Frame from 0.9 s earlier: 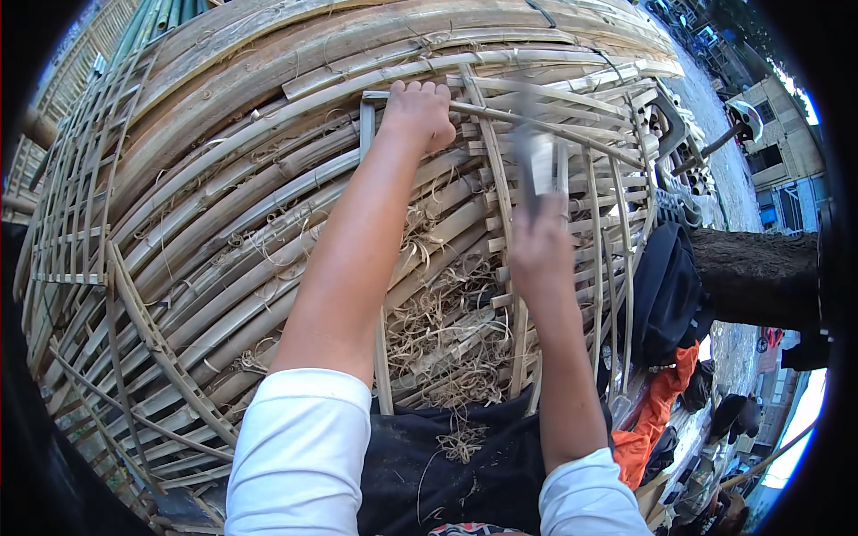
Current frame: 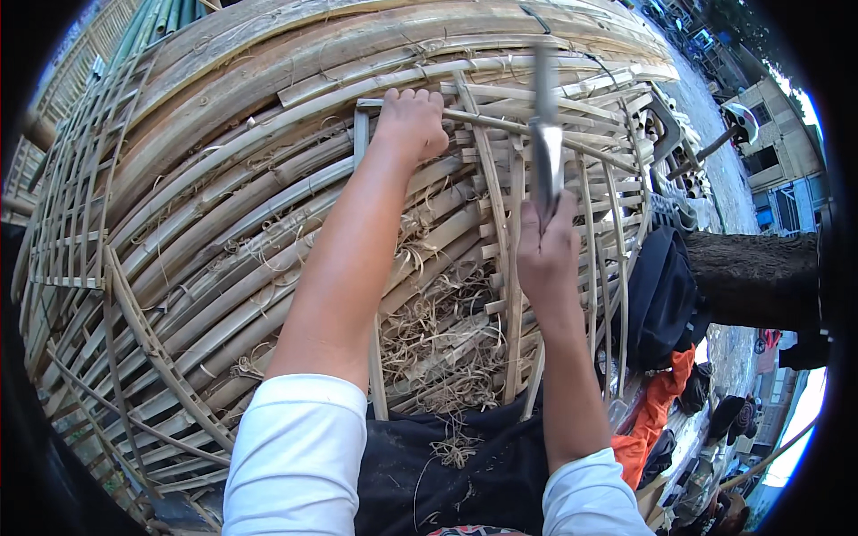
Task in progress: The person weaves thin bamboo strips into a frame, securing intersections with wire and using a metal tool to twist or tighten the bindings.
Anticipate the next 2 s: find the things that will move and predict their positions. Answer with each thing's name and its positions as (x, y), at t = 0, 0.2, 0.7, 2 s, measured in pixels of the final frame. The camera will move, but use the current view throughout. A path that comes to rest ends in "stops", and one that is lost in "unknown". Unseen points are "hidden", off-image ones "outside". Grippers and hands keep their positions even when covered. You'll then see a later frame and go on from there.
large knife with a metal handle: (546, 137) (494, 160) (501, 160) (497, 167)

